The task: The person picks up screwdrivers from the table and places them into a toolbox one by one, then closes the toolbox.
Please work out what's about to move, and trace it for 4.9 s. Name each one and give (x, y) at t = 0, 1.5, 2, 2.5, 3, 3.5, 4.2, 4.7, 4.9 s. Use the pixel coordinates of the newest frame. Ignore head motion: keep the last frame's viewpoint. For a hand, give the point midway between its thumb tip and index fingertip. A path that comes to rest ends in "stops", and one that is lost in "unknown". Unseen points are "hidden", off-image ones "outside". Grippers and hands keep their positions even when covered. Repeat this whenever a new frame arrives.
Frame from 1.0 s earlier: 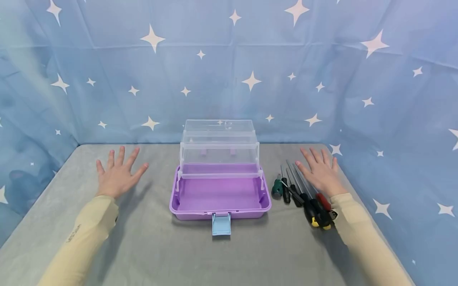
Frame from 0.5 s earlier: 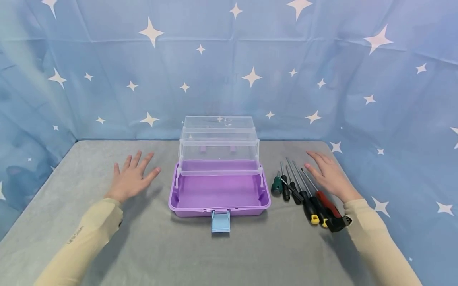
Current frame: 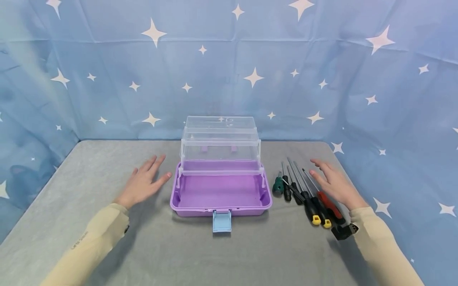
red and black handled screwdriver: (322, 196) (322, 196) (322, 196) (321, 195) (321, 195) (321, 195) (326, 189) (324, 187) (322, 185)
left hand: (172, 165) (189, 185) stops
right hand: (317, 166) (329, 186) (329, 193) (330, 201) (331, 202) (332, 200) (339, 196) (337, 193) (334, 192)

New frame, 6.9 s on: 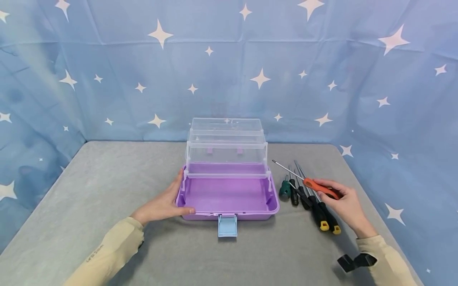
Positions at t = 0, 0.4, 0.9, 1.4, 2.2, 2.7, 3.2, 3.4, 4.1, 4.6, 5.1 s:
red and black handled screwdriver: (308, 182) (303, 183) (292, 186) (283, 187) (269, 189) (262, 192) (257, 192) (257, 191) (245, 188) (236, 190) (233, 191)
right hand: (324, 188) (320, 187) (308, 189) (299, 189) (284, 191) (279, 195) (274, 194) (273, 194) (261, 189) (252, 190) (248, 192)

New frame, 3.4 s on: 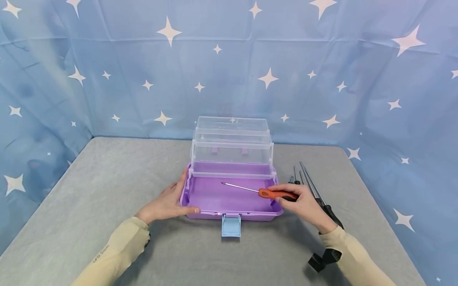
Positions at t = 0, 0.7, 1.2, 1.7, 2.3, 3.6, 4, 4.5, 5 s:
red and black handled screwdriver: (262, 192) (250, 189) (241, 190) (238, 191) (234, 198) (234, 208) stops
right hand: (278, 195) (266, 190) (257, 191) (253, 192) (247, 198) (276, 191) (296, 192) (313, 195) (319, 200)

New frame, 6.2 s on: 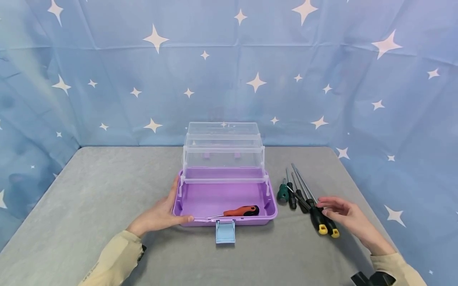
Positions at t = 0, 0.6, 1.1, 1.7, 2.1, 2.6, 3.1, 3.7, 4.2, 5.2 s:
long black and yellow handled screwdriver: (319, 207) (319, 207) (319, 207) (319, 205) (319, 206) (319, 205) (321, 201) (327, 197) (328, 196) (337, 193)
right hand: (326, 206) (330, 209) (331, 213) (331, 218) (331, 218) (330, 216) (334, 211) (343, 208) (345, 206) (355, 199)

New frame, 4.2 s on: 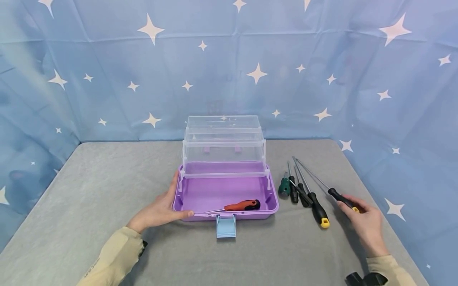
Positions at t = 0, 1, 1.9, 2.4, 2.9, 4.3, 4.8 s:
long black and yellow handled screwdriver: (331, 191) (339, 187) (340, 178) (339, 176) (335, 177) (303, 185) (293, 186)
right hand: (347, 200) (358, 193) (360, 185) (360, 184) (357, 184) (324, 188) (313, 188)

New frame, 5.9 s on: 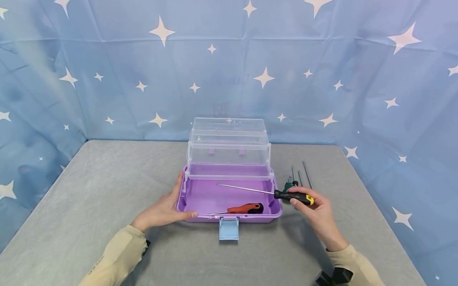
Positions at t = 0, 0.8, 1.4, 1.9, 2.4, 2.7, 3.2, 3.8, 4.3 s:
long black and yellow handled screwdriver: (276, 194) (259, 197) (248, 198) (245, 197) (241, 197) (238, 190) stops
right hand: (297, 196) (279, 197) (268, 198) (262, 197) (257, 198) (256, 197) (265, 198) (272, 200) (280, 198)

